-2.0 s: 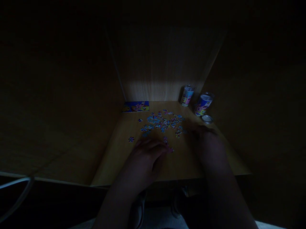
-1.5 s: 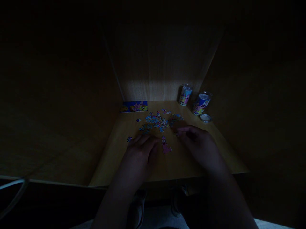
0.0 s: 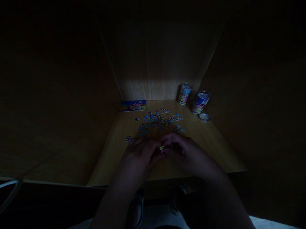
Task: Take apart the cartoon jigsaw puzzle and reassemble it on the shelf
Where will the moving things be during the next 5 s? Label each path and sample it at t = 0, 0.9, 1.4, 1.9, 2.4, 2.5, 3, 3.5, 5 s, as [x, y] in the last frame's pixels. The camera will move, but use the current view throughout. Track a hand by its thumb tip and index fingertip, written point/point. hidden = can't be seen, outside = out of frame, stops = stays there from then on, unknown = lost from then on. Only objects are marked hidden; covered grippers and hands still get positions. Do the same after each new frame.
left hand: [161, 154]/[160, 150] [158, 151]/[161, 149] [160, 151]/[161, 149] [157, 150]/[165, 151] [161, 153]/[164, 153] [161, 153]/[164, 153] [162, 154]/[165, 153] stops
right hand: [164, 150]/[159, 147] [175, 145]/[172, 146] [167, 151]/[165, 151] [169, 149]/[167, 151] [167, 149]/[166, 151] [167, 149]/[167, 151] [168, 149]/[166, 151] [168, 149]/[166, 151] [169, 145]/[162, 132]

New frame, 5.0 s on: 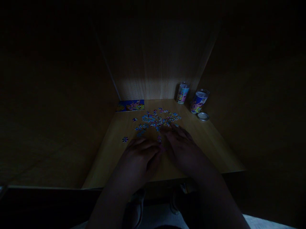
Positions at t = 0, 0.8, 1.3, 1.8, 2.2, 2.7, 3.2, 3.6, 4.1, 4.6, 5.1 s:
multicolored puzzle piece: hidden hidden hidden hidden [166, 138] [165, 139] [164, 142] [164, 143] [165, 143] [166, 150] [166, 151]
left hand: [160, 154]/[164, 154] [160, 154]/[161, 157] [158, 151]/[157, 156] [144, 152]/[159, 150] [145, 152]/[159, 149] [148, 150]/[160, 149] [149, 150]/[161, 148] [151, 150]/[162, 149] [152, 153]/[165, 152] [151, 151]/[163, 150] [151, 152]/[161, 151]
right hand: [167, 145]/[160, 132] [166, 145]/[160, 128] [170, 144]/[160, 132] [171, 138]/[165, 137] [168, 140]/[169, 141] [170, 141]/[167, 143] [169, 144]/[161, 140] [169, 145]/[165, 145] [170, 144]/[162, 141] [169, 147]/[164, 149] [168, 148]/[162, 150]

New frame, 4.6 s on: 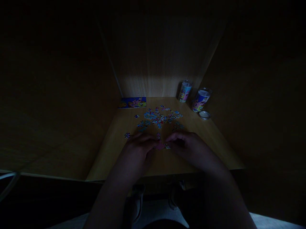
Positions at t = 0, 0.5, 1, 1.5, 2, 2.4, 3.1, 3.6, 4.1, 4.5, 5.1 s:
multicolored puzzle piece: [167, 146] [167, 147] [165, 151] hidden hidden hidden hidden hidden hidden hidden [165, 154]
right hand: [170, 144]/[165, 145] [169, 144]/[164, 146] [165, 149]/[163, 150] [168, 155]/[163, 154] [168, 154]/[161, 152] [167, 153]/[162, 152] [165, 156]/[162, 156] [164, 156]/[162, 155] [164, 153]/[161, 154] [165, 155]/[162, 156] [172, 145]/[167, 147]

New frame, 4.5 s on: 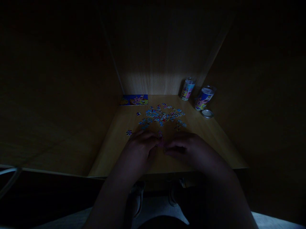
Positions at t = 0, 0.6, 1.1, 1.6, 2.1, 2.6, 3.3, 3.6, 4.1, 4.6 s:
right hand: [167, 153]/[164, 153] [174, 143]/[169, 145] [166, 146]/[165, 148] [167, 134]/[164, 121] [167, 134]/[164, 124] [161, 140]/[156, 126] [158, 135]/[155, 122] [158, 134]/[156, 124] [159, 131]/[154, 124] [169, 127]/[171, 125]

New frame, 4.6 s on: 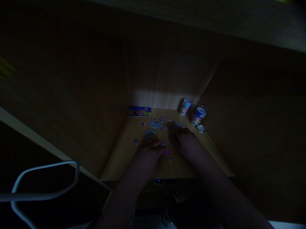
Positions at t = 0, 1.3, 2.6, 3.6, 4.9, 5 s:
pink assembled puzzle section: [167, 153] [159, 146] [162, 145] stops
left hand: [163, 155]/[170, 155] [157, 148]/[160, 147] [157, 150]/[165, 146] [159, 150]/[167, 146] [159, 150]/[165, 148] [158, 150]/[165, 146]
right hand: [172, 137]/[172, 136] [169, 137]/[167, 138] [177, 151]/[171, 149] [170, 160]/[169, 155] [169, 162]/[169, 160] [168, 162]/[169, 159]

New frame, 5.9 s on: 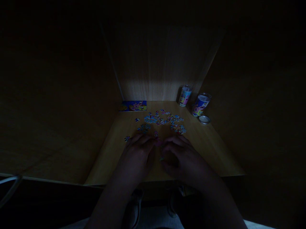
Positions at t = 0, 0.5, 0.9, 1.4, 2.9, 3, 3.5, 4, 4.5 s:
pink assembled puzzle section: [159, 142] [159, 143] [161, 144] [162, 146] [164, 146] [164, 147] [165, 144] stops
multicolored puzzle piece: [162, 158] [161, 161] [161, 157] [162, 154] [166, 152] stops
left hand: [152, 149]/[161, 144] [154, 148]/[161, 144] [157, 151]/[165, 146] [156, 154]/[166, 148] [155, 155]/[169, 149] stops
right hand: [166, 162]/[164, 157] [164, 163]/[163, 161] [166, 160]/[164, 156] [167, 156]/[163, 153] [176, 142]/[175, 146] [188, 135]/[186, 140] [175, 145]/[172, 135] [168, 153]/[164, 137] [183, 137]/[185, 127]

